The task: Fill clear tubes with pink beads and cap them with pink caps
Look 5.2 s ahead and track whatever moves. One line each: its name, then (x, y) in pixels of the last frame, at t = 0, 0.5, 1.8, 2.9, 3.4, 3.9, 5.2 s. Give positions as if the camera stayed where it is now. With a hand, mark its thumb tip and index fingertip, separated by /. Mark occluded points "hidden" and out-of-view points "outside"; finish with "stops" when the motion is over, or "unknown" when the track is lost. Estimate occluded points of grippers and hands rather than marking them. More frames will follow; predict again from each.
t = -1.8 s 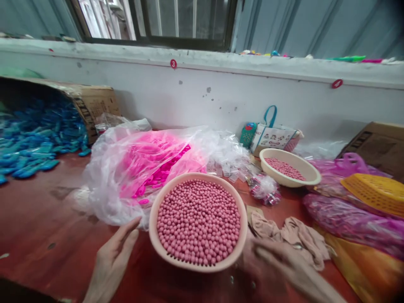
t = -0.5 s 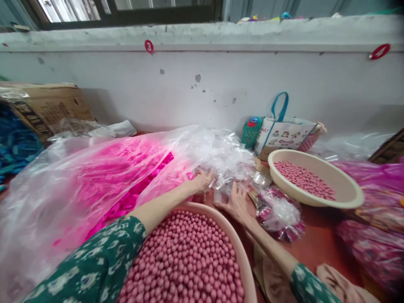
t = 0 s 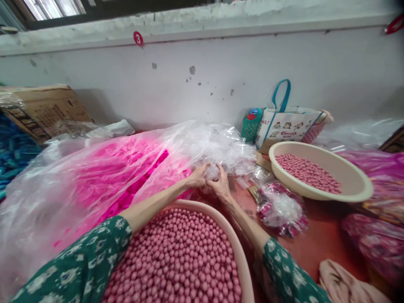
clear plastic tube: hidden hidden (151, 301) outside (150, 275) (150, 243) hidden
clear plastic tube: hidden hidden outside outside (207, 278) (207, 246) hidden
left hand: (214, 178)/(214, 173) (202, 205)/(209, 160) (158, 258)/(169, 240) outside/(165, 301) (143, 252)/(160, 250) (149, 248)/(153, 241) (177, 242)/(180, 237)
right hand: (210, 173)/(215, 165) (195, 197)/(215, 158) (166, 260)/(160, 245) outside (217, 259)/(197, 249) (207, 252)/(210, 253) (184, 251)/(185, 235)

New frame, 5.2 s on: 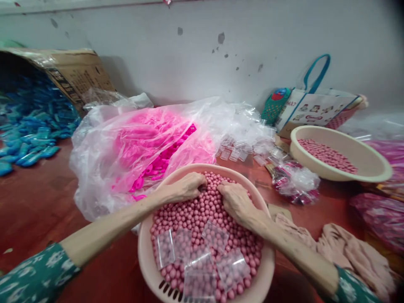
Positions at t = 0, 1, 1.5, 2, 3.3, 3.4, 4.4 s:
clear plastic tube: hidden (197, 190) (195, 196) (195, 202) (181, 187) (186, 188) (195, 197)
clear plastic tube: hidden (216, 196) (207, 197) (202, 204) hidden hidden (206, 197)
left hand: (207, 194)/(208, 192) (202, 198)/(204, 194) (205, 210)/(206, 200) (196, 212)/(200, 207) (189, 198)/(191, 172) (191, 198)/(193, 170) (205, 210)/(209, 201)
right hand: (214, 200)/(213, 190) (218, 198)/(213, 184) (208, 203)/(203, 192) (207, 207)/(203, 208) (190, 191)/(184, 193) (187, 195)/(183, 197) (209, 203)/(209, 207)

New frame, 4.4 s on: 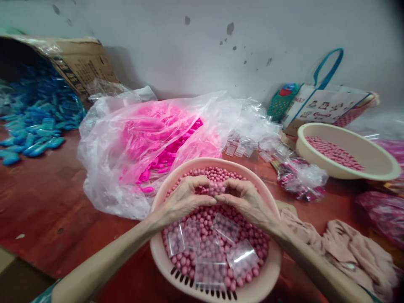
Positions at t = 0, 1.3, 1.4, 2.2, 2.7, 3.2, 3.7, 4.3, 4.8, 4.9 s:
clear plastic tube: (205, 189) (202, 166) (201, 168) (201, 175) (201, 175) (201, 175) hidden hidden hidden hidden
clear plastic tube: (217, 189) (213, 164) (212, 166) (214, 173) stops
clear plastic tube: (226, 228) (226, 228) (226, 228) (227, 225) (236, 203) (243, 210) (227, 205) (226, 196) (223, 205) (222, 205)
left hand: (215, 201)/(218, 193) (200, 174)/(202, 168) (197, 173)/(199, 170) (198, 210)/(201, 214) (204, 208)/(208, 202) (205, 211)/(215, 197) (221, 216)/(225, 191) (228, 200)/(230, 195) (223, 212)/(222, 215) (222, 209)/(222, 211)
right hand: (219, 195)/(218, 199) (215, 169)/(214, 172) (218, 169)/(216, 170) (221, 231)/(231, 226) (234, 199)/(233, 195) (244, 216)/(245, 216) (227, 212)/(231, 206) (225, 210)/(226, 211) (221, 217)/(229, 217) (224, 212)/(230, 212)

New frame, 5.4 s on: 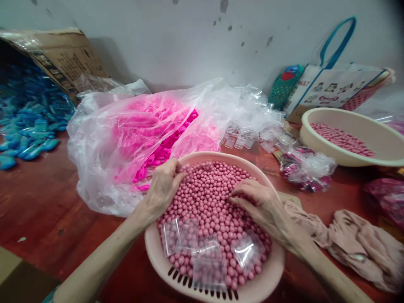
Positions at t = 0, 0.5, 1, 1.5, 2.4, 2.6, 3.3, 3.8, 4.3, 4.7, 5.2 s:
clear plastic tube: (181, 170) (184, 173) (187, 176) stops
clear plastic tube: (248, 250) (249, 256) (234, 219) (223, 193) (218, 200) (194, 179) hidden hidden hidden hidden hidden
clear plastic tube: (210, 273) (210, 273) (210, 273) (210, 273) (210, 273) (210, 273) (210, 272) (213, 267) (228, 217) (235, 201) (238, 206)
clear plastic tube: (189, 234) (189, 234) (189, 234) (189, 234) (189, 234) (189, 234) (189, 234) (182, 235) (189, 214) (198, 202) hidden
left hand: (185, 172)/(183, 173) (191, 174)/(192, 170) (201, 197)/(214, 188) (218, 207)/(222, 187) (216, 203)/(218, 203) (195, 182)/(197, 174) (186, 178)/(188, 168) (176, 243)/(193, 229) (187, 221)/(194, 216) (191, 207)/(195, 205) (193, 213)/(212, 200)
right hand: (235, 198)/(233, 202) (254, 254)/(243, 252) (237, 199)/(223, 193) (227, 198)/(229, 198) (230, 204)/(230, 201) (233, 198)/(230, 198) (206, 266)/(210, 251) (221, 270)/(223, 267) (231, 225)/(227, 222) (241, 206)/(233, 185) (242, 221)/(233, 197)

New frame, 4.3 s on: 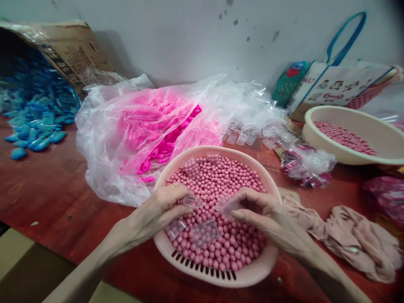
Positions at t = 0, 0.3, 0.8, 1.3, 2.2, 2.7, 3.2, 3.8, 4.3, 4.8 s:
clear plastic tube: (228, 206) (235, 192) (238, 198) hidden hidden (229, 185) (233, 185) (234, 185) (233, 181) (222, 191)
clear plastic tube: (192, 203) (200, 192) hidden hidden hidden (212, 182) (213, 180) (213, 182) (211, 189) (210, 192)
left hand: (190, 209)/(196, 205) (193, 197)/(196, 196) (195, 203)/(213, 191) (213, 187)/(221, 191) (206, 191)/(209, 196) (215, 193)/(220, 186) (217, 188)/(218, 178) (217, 191)/(218, 183) (215, 197)/(218, 190) (220, 204)/(223, 198)
right hand: (231, 212)/(227, 210) (241, 197)/(234, 177) (241, 211)/(233, 189) (237, 185)/(228, 189) (253, 200)/(237, 195) (233, 184)/(233, 191) (235, 184)/(233, 192) (234, 187)/(243, 198) (234, 186)/(234, 173) (217, 198)/(220, 198)

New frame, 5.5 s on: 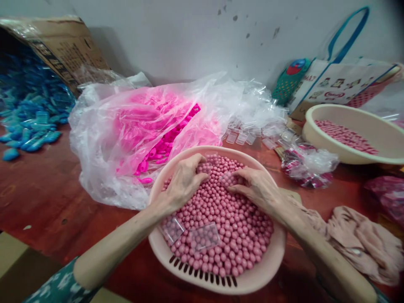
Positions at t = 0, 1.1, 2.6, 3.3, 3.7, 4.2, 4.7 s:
clear plastic tube: (228, 179) (203, 171) (192, 176) stops
clear plastic tube: (205, 237) (205, 237) (217, 198) (218, 197) (218, 197) (216, 210) (210, 193)
left hand: (206, 175)/(212, 167) (202, 183)/(203, 178) (215, 211)/(218, 202) (217, 203)/(218, 204) (216, 204)/(217, 205) (214, 212)/(218, 213) (212, 200)/(216, 192)
right hand: (231, 188)/(237, 187) (222, 207)/(222, 200) (224, 204)/(223, 204) (223, 207)/(219, 188) (222, 204)/(216, 190) (218, 218)/(217, 209) (220, 199)/(207, 186)

